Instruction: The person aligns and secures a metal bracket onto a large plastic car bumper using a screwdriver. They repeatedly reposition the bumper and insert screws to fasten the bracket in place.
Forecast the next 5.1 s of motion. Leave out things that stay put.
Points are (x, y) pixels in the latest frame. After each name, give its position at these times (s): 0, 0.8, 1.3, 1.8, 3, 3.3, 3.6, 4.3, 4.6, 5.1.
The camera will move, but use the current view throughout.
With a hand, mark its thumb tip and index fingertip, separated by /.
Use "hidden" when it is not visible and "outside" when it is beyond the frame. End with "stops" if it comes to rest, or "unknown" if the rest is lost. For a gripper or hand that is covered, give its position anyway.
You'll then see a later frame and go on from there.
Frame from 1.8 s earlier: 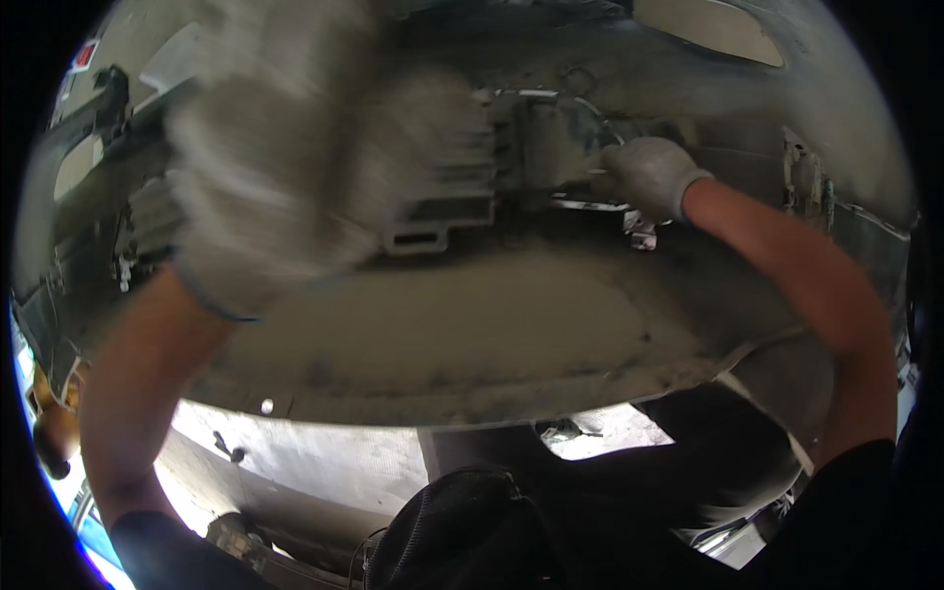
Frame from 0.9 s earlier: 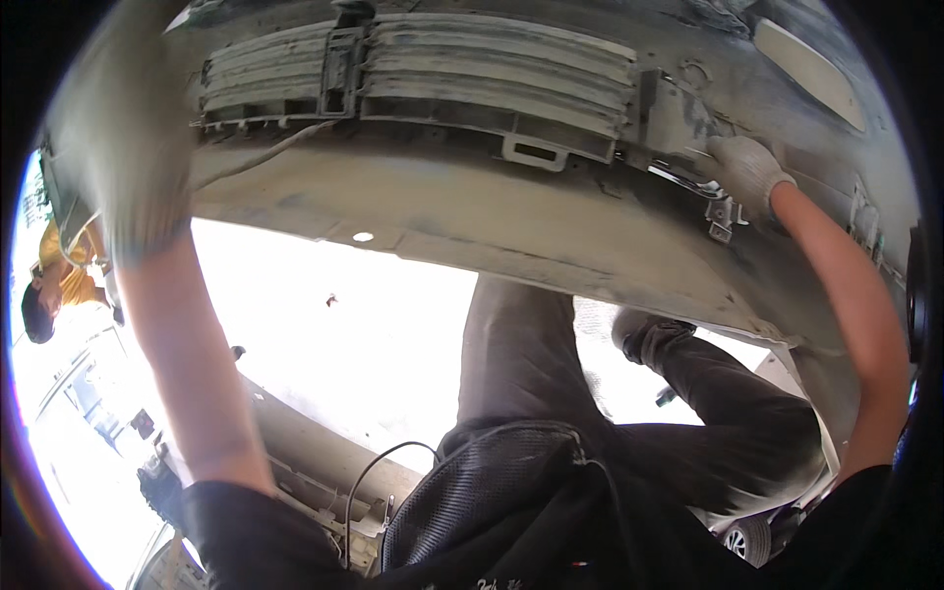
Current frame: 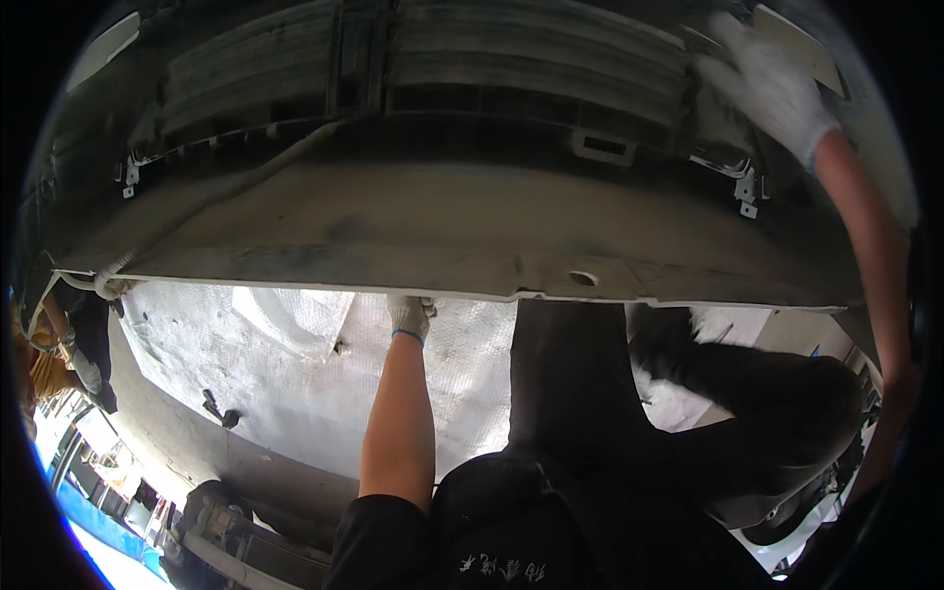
large dusty plastic car bumper: (361, 81) (355, 88) (361, 97) (368, 97) (371, 69) (375, 65) (367, 66) (280, 60) (307, 53) (326, 74)
small thin screwdriver: hidden (489, 78) (497, 76) (505, 74) (472, 95) (421, 82) (426, 106) (166, 113) (198, 120) (185, 117)
left hand: (407, 267)/(416, 273) (409, 296)/(416, 303) (409, 298)/(416, 307) (410, 297)/(418, 309) (170, 301)/(139, 273) (274, 251)/(270, 228) (329, 246)/(319, 232) (123, 262)/(110, 245) (126, 276)/(116, 265) (126, 277)/(107, 254)
right hand: (702, 63)/(710, 26) (521, 119)/(494, 27) (535, 118)/(515, 29) (528, 117)/(503, 22) (509, 127)/(477, 49) (441, 90)/(450, 58) (439, 93)/(439, 86) (181, 94)/(175, 89) (208, 103)/(207, 98) (190, 110)/(196, 100)

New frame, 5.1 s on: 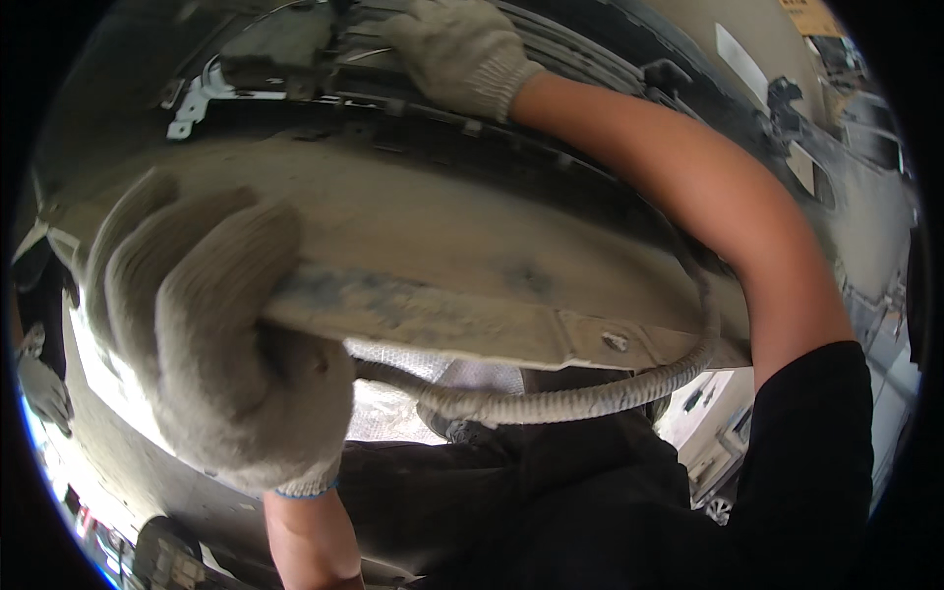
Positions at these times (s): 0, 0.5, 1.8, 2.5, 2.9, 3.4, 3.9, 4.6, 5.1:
large dusty plastic car bumper: (642, 147) (663, 154) (637, 217) (673, 152) (673, 158) (674, 159) (675, 162) (642, 156) (639, 153)
small thin screwdriver: (366, 53) (515, 98) hidden (614, 190) (600, 171) (599, 161) (596, 158) hidden hidden
left hand: (292, 285)/(285, 210) (352, 333)/(396, 288) (346, 380)/(385, 323) (408, 418)/(466, 352) (402, 408)/(428, 342) (404, 406)/(404, 347) (483, 365)/(459, 308) (548, 186)/(523, 174) (586, 121)/(638, 76)
right hand: (389, 48)/(393, 41) (525, 145)/(525, 75) (568, 167)/(565, 69) (631, 221)/(633, 217) (605, 191)/(607, 190) (604, 183)/(610, 182) (601, 178)/(606, 177) (575, 184)/(570, 171) (565, 179)/(563, 171)

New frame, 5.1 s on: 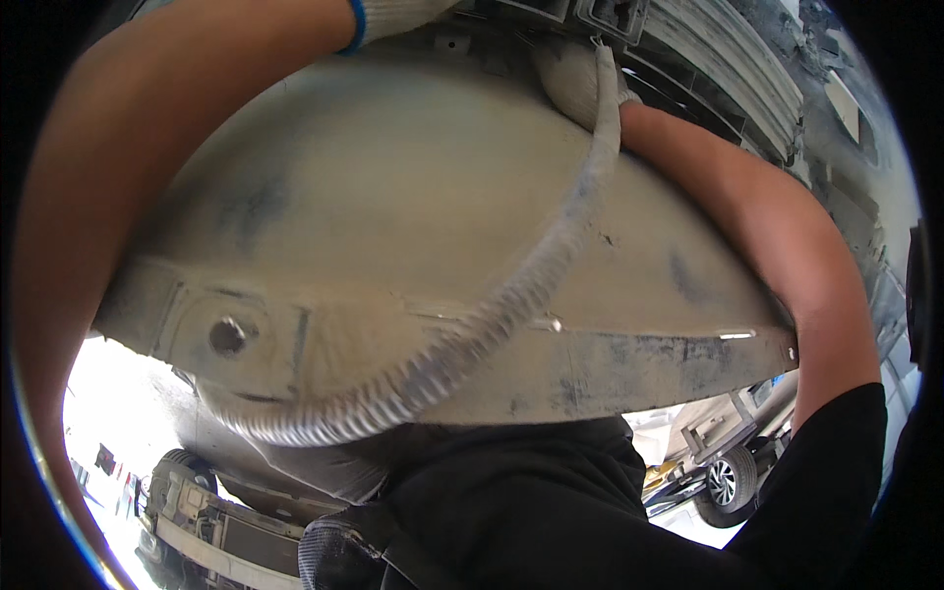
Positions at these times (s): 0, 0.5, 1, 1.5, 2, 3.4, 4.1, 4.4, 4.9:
large dusty plastic car bumper: (608, 27) (627, 5) outside outside outside (572, 11) (571, 17) (573, 9) outside
left hand: outside outside (414, 11)/outside outside outside outside outside outside (321, 258)/(303, 190)
right hand: (537, 71)/(537, 64) (559, 66)/(559, 59) (532, 64)/(532, 54) (521, 60)/(525, 58) (522, 62)/(532, 62) (610, 93)/(609, 84) (579, 90)/(584, 85) (572, 81)/(577, 79) (581, 87)/(587, 85)

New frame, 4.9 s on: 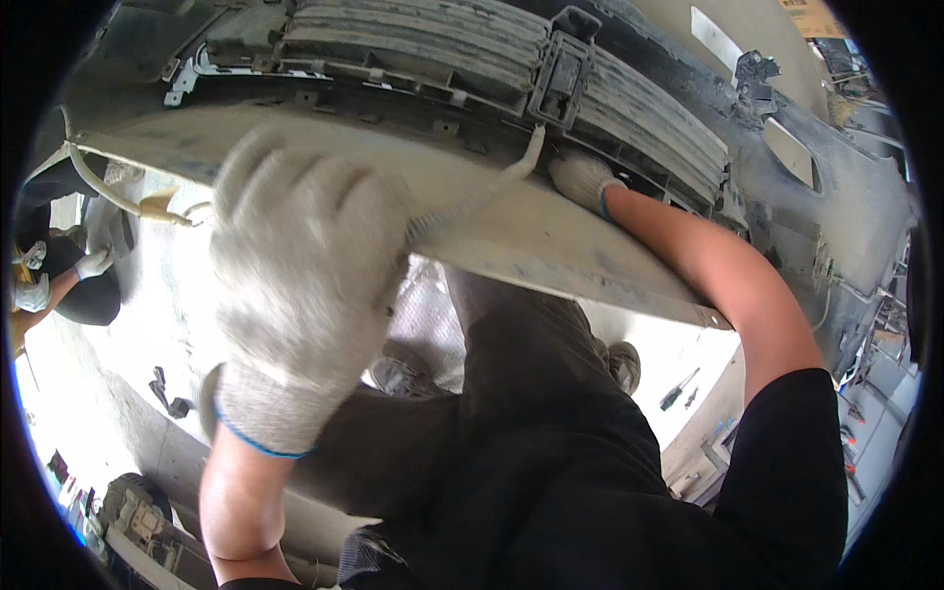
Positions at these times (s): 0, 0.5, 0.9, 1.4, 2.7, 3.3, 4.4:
large dusty plastic car bumper: (561, 81) (571, 91) (578, 93) (562, 84) (483, 39) (466, 42) (527, 74)
small thin screwdriver: hidden hidden hidden hidden (301, 39) (308, 17) (380, 121)
left hand: (371, 244)/(383, 188) (425, 270)/(435, 231) (444, 302)/(449, 259) (455, 295)/(476, 242) (445, 277)/(449, 217) (466, 268)/(467, 226) (503, 283)/(493, 246)
right hand: (551, 167)/(556, 166) (530, 170)/(530, 165) (540, 168)/(539, 159) (519, 166)/(513, 135) (342, 41)/(350, 34) (363, 37)/(359, 21) (411, 132)/(412, 136)

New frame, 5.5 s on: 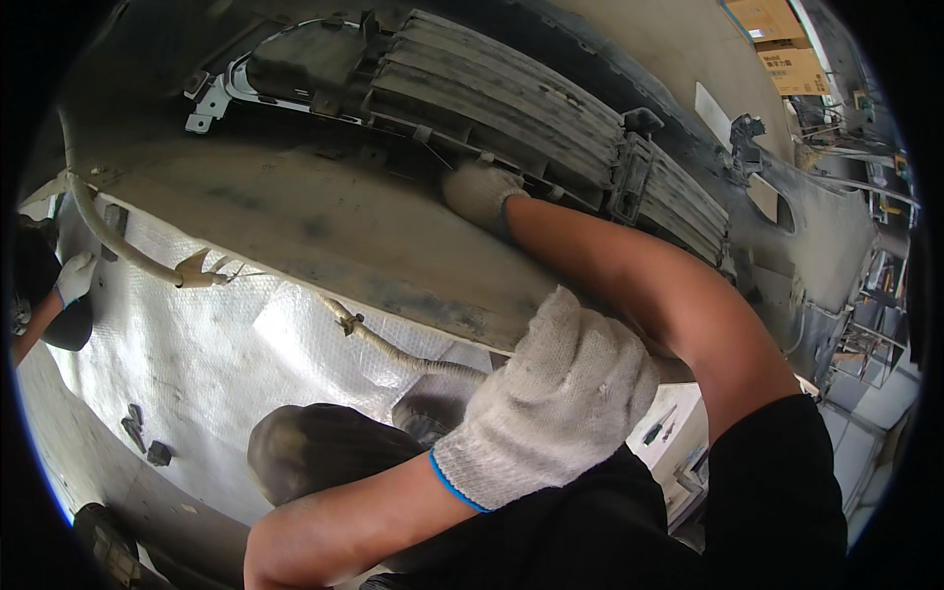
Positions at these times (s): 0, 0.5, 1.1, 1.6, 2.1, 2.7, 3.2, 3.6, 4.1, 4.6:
large dusty plastic car bumper: (630, 177) (644, 159) (681, 194) (674, 175) (736, 248) (741, 235) (741, 223) (740, 216) (733, 206) (639, 156)
small thin screwdriver: (441, 159) (466, 191) (723, 445) (619, 489) (535, 509) hidden hidden hidden hidden hidden
small metal screws: hidden hidden hidden (663, 430) (663, 430) (663, 430) (675, 431) (795, 421) (816, 323) (728, 240)
left hand: (603, 380)/(616, 348) (591, 370)/(617, 337) (530, 269)/(550, 235) (542, 247)/(529, 209) (713, 305)/(751, 256) (706, 333)/(717, 322) (711, 335)/(720, 326) (706, 336)/(715, 324) (712, 345)/(703, 321) (686, 200)/(680, 180)
right hand: (457, 197)/(466, 199) (510, 215)/(501, 219) (699, 447)/(702, 435) (559, 472)/(554, 472) (617, 454)/(612, 455) (640, 435)/(635, 439) (689, 433)/(687, 432) (801, 416)/(806, 410) (836, 333)/(837, 326) (746, 245)/(745, 247)

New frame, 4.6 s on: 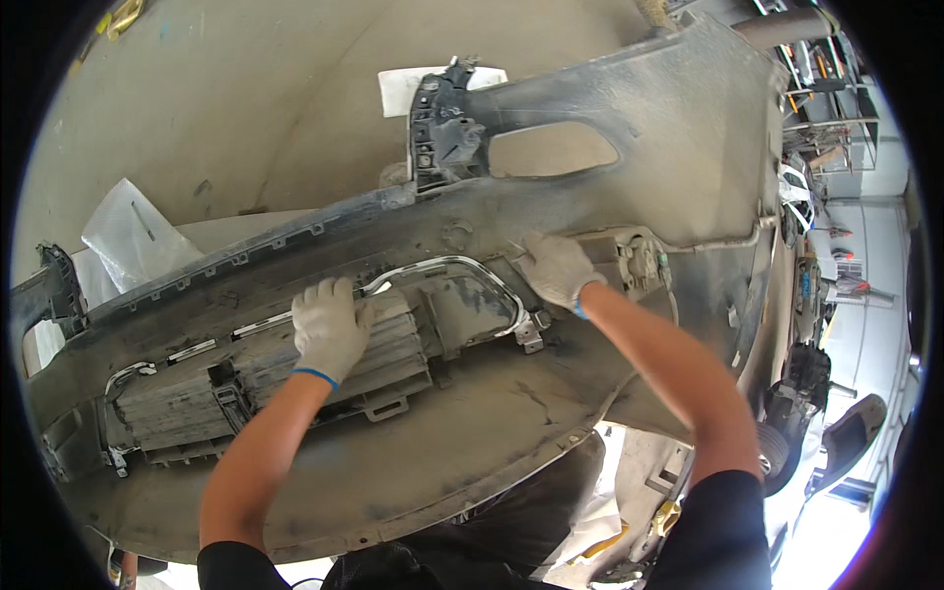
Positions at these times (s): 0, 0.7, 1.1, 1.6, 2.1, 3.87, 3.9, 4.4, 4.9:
large dusty plastic car bumper: (236, 401) (238, 404) (233, 404) (229, 405) (231, 410) (250, 426) (251, 427) (257, 424) (260, 417)
small metal screws: (518, 246) hidden hidden (365, 278) (361, 291) (373, 287) (373, 286) hidden hidden
left hand: (371, 307)/(354, 290) (372, 324)/(356, 326) (329, 321)/(319, 321) (334, 302)/(329, 298) (342, 298)/(342, 299) (221, 352)/(212, 349) (222, 352)/(213, 349) (223, 347)/(220, 338) (223, 342)/(220, 332)
right hand: (525, 257)/(532, 254) (468, 268)/(472, 258) (470, 267)/(476, 258) (376, 283)/(377, 273) (372, 297)/(369, 284) (377, 295)/(385, 289) (377, 295)/(384, 289) (376, 293)/(384, 284) (378, 288)/(388, 279)

